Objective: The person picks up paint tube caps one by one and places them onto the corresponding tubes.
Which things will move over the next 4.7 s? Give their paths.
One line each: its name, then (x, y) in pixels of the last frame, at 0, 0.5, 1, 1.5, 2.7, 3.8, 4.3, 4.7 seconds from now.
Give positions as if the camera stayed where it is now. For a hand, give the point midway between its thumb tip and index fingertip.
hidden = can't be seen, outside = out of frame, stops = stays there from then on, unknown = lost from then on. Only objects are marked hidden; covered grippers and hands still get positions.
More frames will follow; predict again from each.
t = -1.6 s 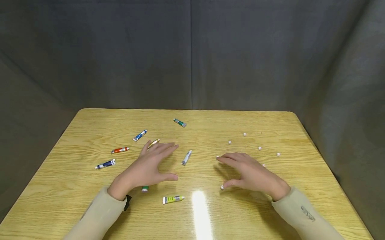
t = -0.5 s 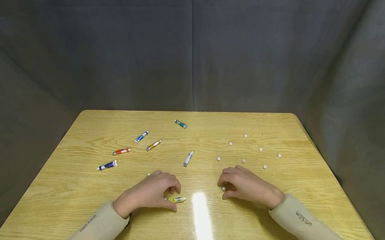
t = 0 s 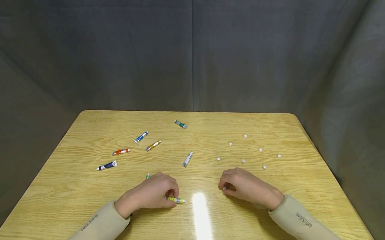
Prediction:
yellow paint tube: (175, 200) (178, 192) (184, 178) (189, 178) (196, 181) stops
small white cap: (224, 189) (226, 182) (222, 176) (221, 176) (210, 181) (209, 180) stops
left hand: (178, 199) (181, 190) (186, 177) (191, 176) (199, 179) stops
right hand: (221, 187) (222, 181) (220, 175) (219, 174) (209, 179) (209, 179) (208, 178) (209, 175)

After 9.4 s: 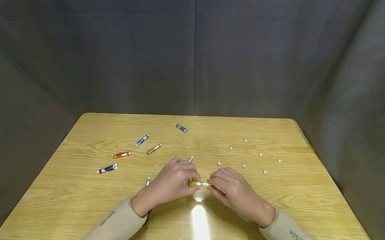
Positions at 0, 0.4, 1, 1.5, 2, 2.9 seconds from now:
yellow paint tube: (197, 183) (197, 183) (197, 180) (194, 165) (194, 151) (195, 141)
small white cap: (209, 185) (209, 183) (208, 180) (205, 166) (204, 152) (204, 142)
left hand: (200, 182) (200, 181) (200, 178) (197, 165) (197, 151) (197, 142)
right hand: (207, 182) (207, 182) (207, 179) (213, 167) (219, 161) (218, 160)

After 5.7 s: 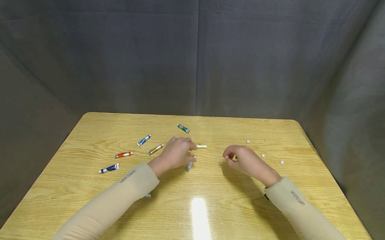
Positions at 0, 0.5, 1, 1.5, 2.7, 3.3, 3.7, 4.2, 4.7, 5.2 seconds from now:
white paint tube: (190, 165) (192, 162) (194, 164) (195, 159) (203, 168) stops
small white cap: (227, 157) (227, 157) (226, 159) (225, 159) (214, 168) (211, 167) (211, 165) (211, 167) (210, 167) (212, 169)
left hand: (197, 153) (193, 165) (194, 163) (197, 158) (203, 167) stops
right hand: (224, 156) (224, 155) (223, 157) (222, 158) (213, 166) (210, 166) (211, 165) (209, 166) stops

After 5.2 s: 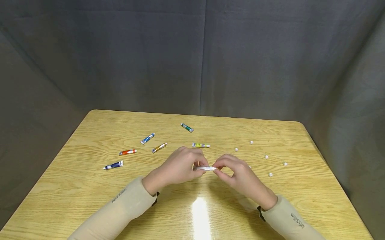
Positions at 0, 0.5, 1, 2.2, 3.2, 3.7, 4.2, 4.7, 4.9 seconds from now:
white paint tube: (205, 168) (205, 168) (205, 168) (206, 168) (206, 167) (206, 167) (207, 163) (205, 156) (205, 154)
small white cap: (215, 169) (215, 169) (215, 168) (216, 169) (215, 167) (215, 168) (216, 164) (212, 158) (211, 154)
left hand: (206, 167) (206, 167) (206, 166) (207, 166) (207, 166) (208, 167) (208, 162) (205, 156) (205, 153)
right hand: (213, 167) (213, 167) (214, 167) (215, 166) (215, 166) (214, 166) (216, 164) (226, 160) (232, 157)

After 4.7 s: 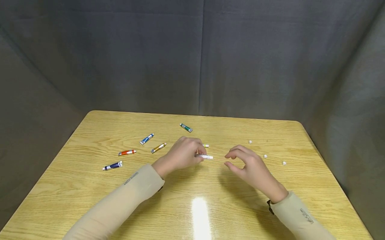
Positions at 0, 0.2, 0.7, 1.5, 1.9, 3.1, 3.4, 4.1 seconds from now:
white paint tube: (204, 156) (204, 153) (202, 151) stops
small white cap: (211, 157) (210, 154) (209, 151) (207, 149) stops
left hand: (204, 155) (204, 153) (203, 151) (202, 149) (201, 149) (201, 147) (202, 147) (198, 144)
right hand: (225, 159) (230, 157) (241, 156) (246, 161) (244, 164) (243, 166) (243, 166) (242, 163)

